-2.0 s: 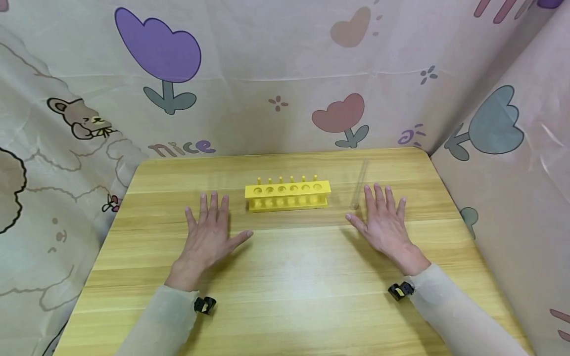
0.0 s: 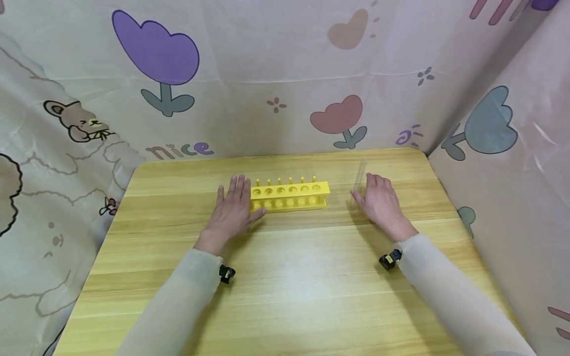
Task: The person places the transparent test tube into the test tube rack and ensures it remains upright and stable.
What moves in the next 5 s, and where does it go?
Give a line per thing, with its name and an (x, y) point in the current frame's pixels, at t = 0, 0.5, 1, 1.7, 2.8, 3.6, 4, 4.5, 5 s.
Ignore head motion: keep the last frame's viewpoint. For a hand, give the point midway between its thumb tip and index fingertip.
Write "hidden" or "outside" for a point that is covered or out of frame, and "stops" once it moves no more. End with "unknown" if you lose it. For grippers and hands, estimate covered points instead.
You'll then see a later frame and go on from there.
transparent glass test tube: (358, 183) (358, 183) (357, 184) (356, 179) (359, 172) (324, 162) (294, 167) (284, 169) (280, 176)
right hand: (358, 183) (361, 176) (354, 184) (353, 177) (351, 173) (308, 164) (282, 169) (275, 173) (274, 181)

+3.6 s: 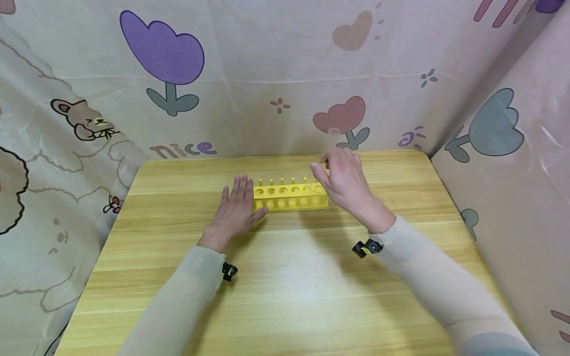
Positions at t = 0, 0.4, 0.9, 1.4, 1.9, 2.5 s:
transparent glass test tube: (327, 163) (297, 168) (287, 169) (283, 176) (282, 181) (282, 182)
right hand: (311, 164) (285, 170) (278, 173) (277, 181) (277, 187) (276, 188)

